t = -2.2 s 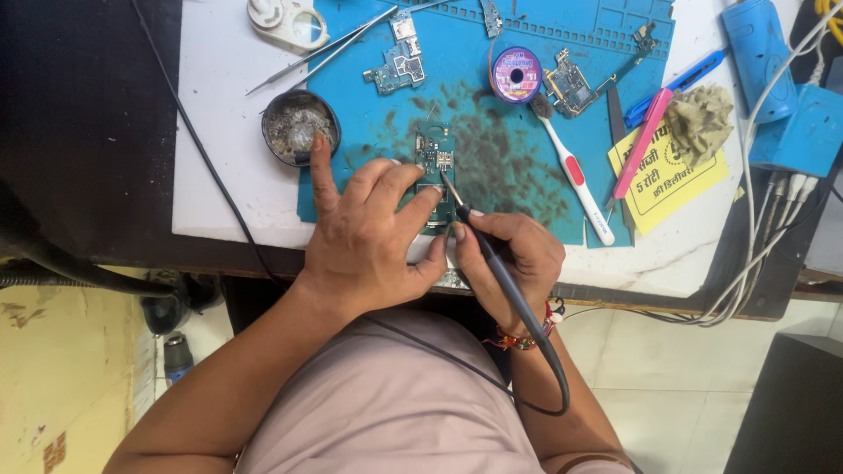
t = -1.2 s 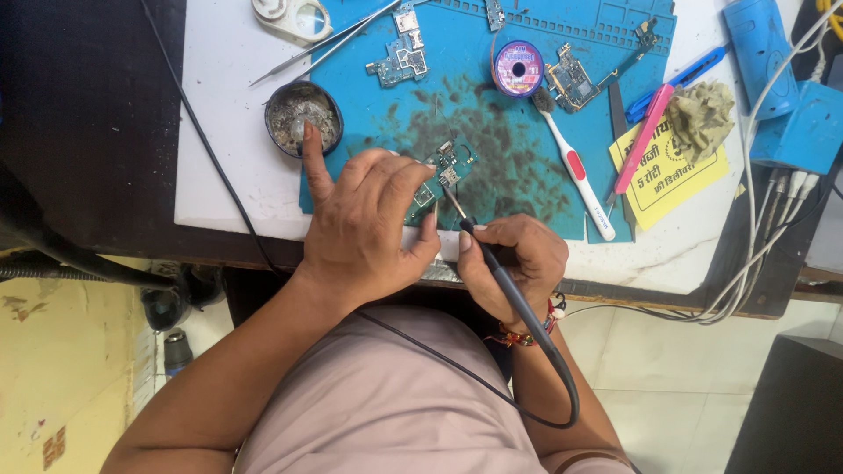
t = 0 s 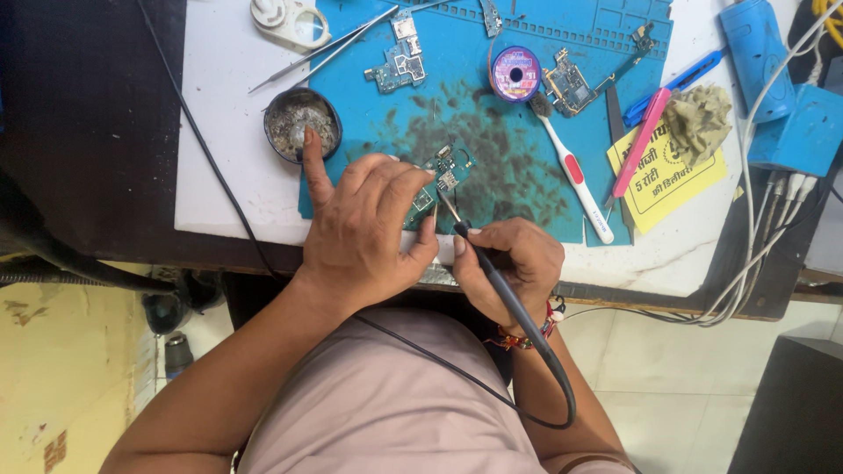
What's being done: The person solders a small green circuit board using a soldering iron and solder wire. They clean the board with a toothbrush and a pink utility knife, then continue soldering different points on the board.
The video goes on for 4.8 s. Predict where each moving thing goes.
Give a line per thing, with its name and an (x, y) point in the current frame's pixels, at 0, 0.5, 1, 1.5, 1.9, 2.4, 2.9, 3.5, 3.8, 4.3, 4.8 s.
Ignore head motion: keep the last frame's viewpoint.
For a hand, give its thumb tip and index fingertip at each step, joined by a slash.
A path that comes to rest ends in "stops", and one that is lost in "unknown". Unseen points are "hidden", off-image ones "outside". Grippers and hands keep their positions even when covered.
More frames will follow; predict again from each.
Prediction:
small green circuit board: (424, 196) (423, 196) (436, 170) (428, 178) stops
black soldering iron: (491, 273) (493, 271) (507, 271) (507, 266) (507, 266) (506, 263) stops
left hand: (431, 221)/(425, 176) (428, 219)/(422, 172) (411, 218)/(428, 184) (427, 225)/(437, 196) stops
right hand: (461, 239)/(480, 239) (465, 240)/(481, 237) (482, 232)/(499, 233) (479, 230)/(493, 228) (480, 229)/(494, 227) (477, 227)/(488, 226) (477, 227)/(491, 225) stops

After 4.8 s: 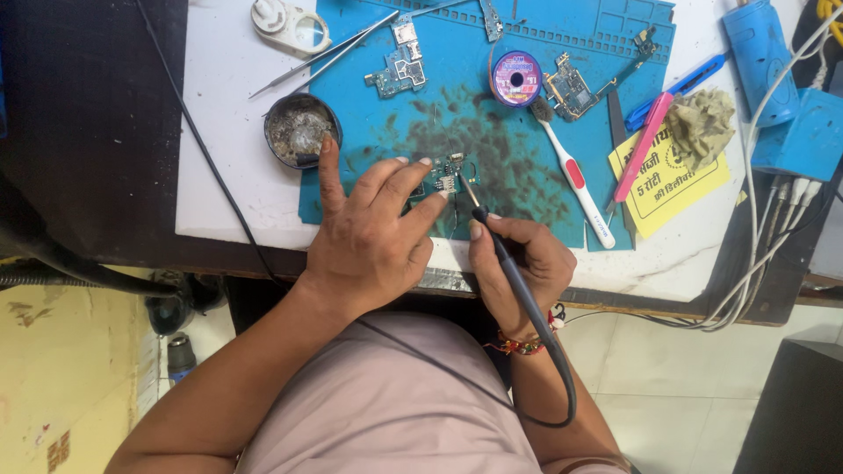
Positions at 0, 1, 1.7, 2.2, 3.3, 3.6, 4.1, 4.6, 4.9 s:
black soldering iron: (507, 261) (506, 260) (507, 259) (504, 258) (505, 264) (504, 262) (505, 265) (502, 274) (490, 276)
left hand: (430, 227)/(438, 199) (430, 226)/(437, 199) (431, 225)/(439, 198) (430, 227)/(438, 199) (430, 226)/(436, 199) (429, 224)/(436, 198) (418, 224)/(438, 186) (400, 211)/(400, 170) (395, 208)/(412, 168)
right hand: (478, 224)/(494, 222) (478, 223)/(493, 221) (479, 223)/(494, 220) (477, 222)/(492, 218) (479, 223)/(495, 223) (478, 223)/(492, 222) (478, 225)/(492, 225) (472, 235)/(490, 231) (460, 238)/(478, 234)

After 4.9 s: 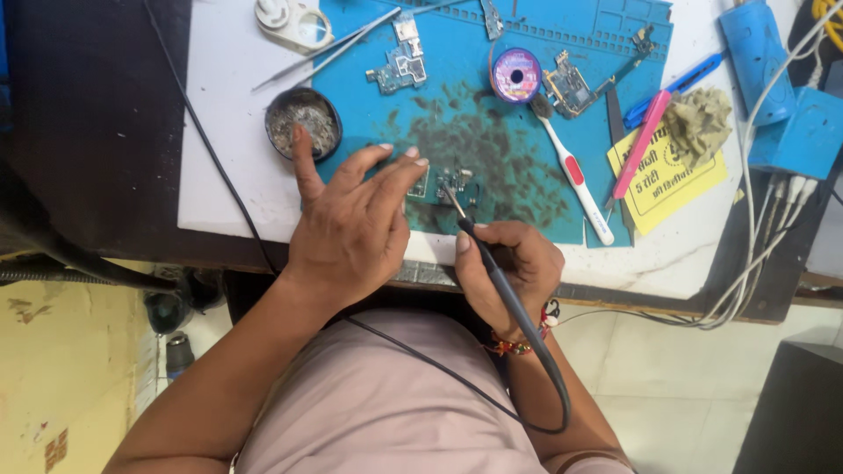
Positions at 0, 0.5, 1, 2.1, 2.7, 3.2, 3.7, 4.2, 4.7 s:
left hand: (400, 202)/(418, 162) (408, 211)/(416, 160) (413, 198)/(418, 173) (417, 206)/(417, 184) stops

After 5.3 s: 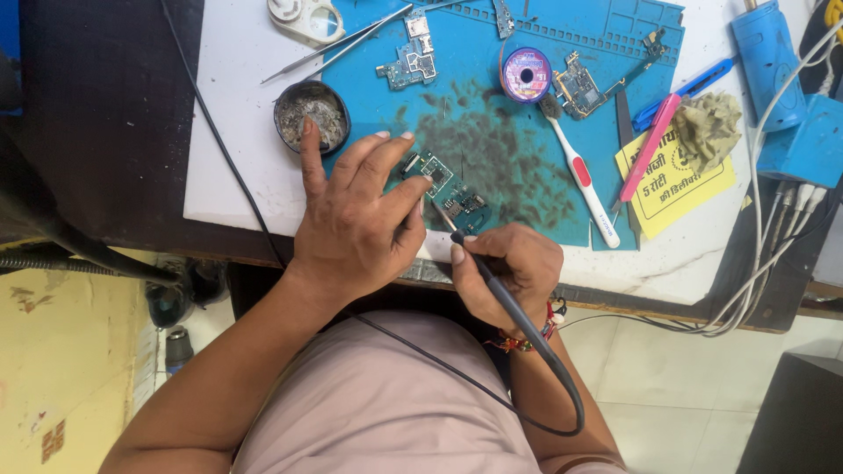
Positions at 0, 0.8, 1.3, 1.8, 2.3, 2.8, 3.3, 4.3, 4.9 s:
small green circuit board: (445, 188) (447, 184) (445, 185) (445, 187) (447, 183) (438, 191) (438, 182) (436, 175) (432, 171)
black soldering iron: (491, 280) (500, 266) (500, 264) (511, 256) (500, 256) (527, 254) (508, 271) (505, 265) (508, 264)
left hand: (422, 208)/(423, 186) (423, 206)/(425, 182) (422, 207)/(424, 185) (424, 208)/(421, 188) (420, 203)/(412, 183) (442, 235)/(423, 175) (429, 223)/(431, 170) (423, 224)/(434, 168) (426, 221)/(433, 177)
right hand: (460, 246)/(476, 244) (474, 225)/(490, 229) (473, 226)/(491, 227) (486, 217)/(504, 210) (472, 221)/(479, 205) (510, 219)/(522, 202) (478, 233)/(498, 230) (477, 227)/(493, 224) (482, 225)/(498, 222)

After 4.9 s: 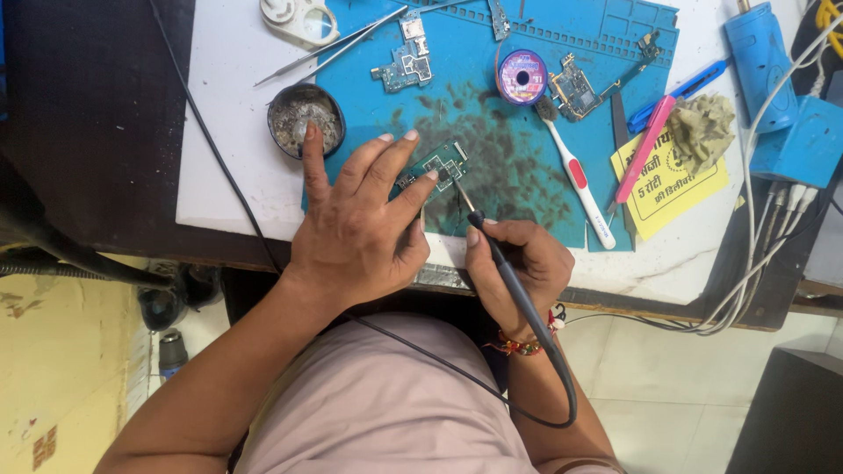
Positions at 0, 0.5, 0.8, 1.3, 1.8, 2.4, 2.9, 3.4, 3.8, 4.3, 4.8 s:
black soldering iron: (503, 266) (503, 265) (505, 265) (508, 262) (505, 264) (533, 264) (538, 287) (505, 272) (504, 272) stops
left hand: (421, 224)/(428, 180) (421, 224)/(427, 180) (421, 225)/(429, 181) (422, 223)/(429, 181) (420, 224)/(429, 180) (418, 223)/(427, 179) (428, 222)/(418, 175) (427, 214)/(426, 190) (427, 215)/(423, 195) (425, 218)/(402, 170) (424, 218)/(408, 175)
right hand: (477, 228)/(493, 225) (474, 229)/(490, 226) (480, 227)/(496, 226) (486, 224)/(501, 224) (481, 225)/(496, 227) (506, 222)/(522, 216) (510, 248)/(523, 239) (480, 236)/(496, 237) (476, 238)/(492, 239) (473, 241)/(490, 239) (470, 243)/(484, 238)

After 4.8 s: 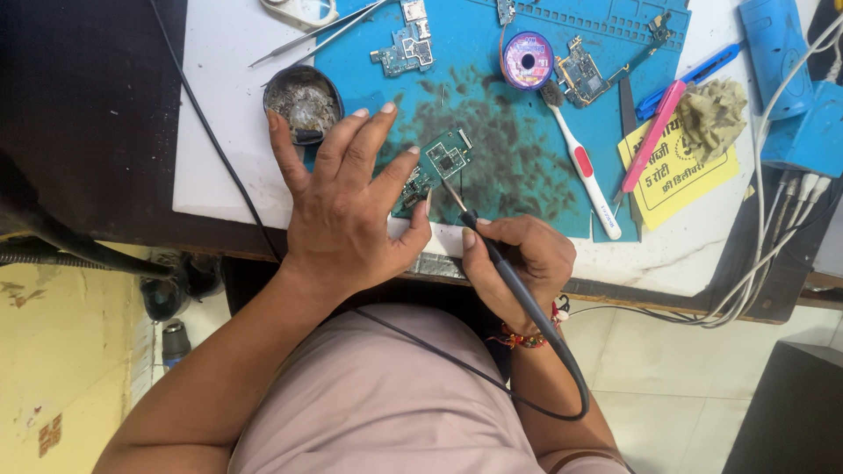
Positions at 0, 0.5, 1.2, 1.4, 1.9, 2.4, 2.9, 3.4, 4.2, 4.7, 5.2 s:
black soldering iron: (501, 265) (507, 270) (514, 255) (514, 254) (515, 254) (513, 253) (519, 253) (517, 254) (512, 260) stops
right hand: (472, 232)/(487, 227) (478, 238)/(493, 234) (487, 218)/(501, 217) (489, 216)/(503, 216) (489, 216)/(503, 217) (487, 215)/(501, 214) (494, 215)/(508, 216) (493, 215)/(506, 216) (486, 222)/(500, 222) stops

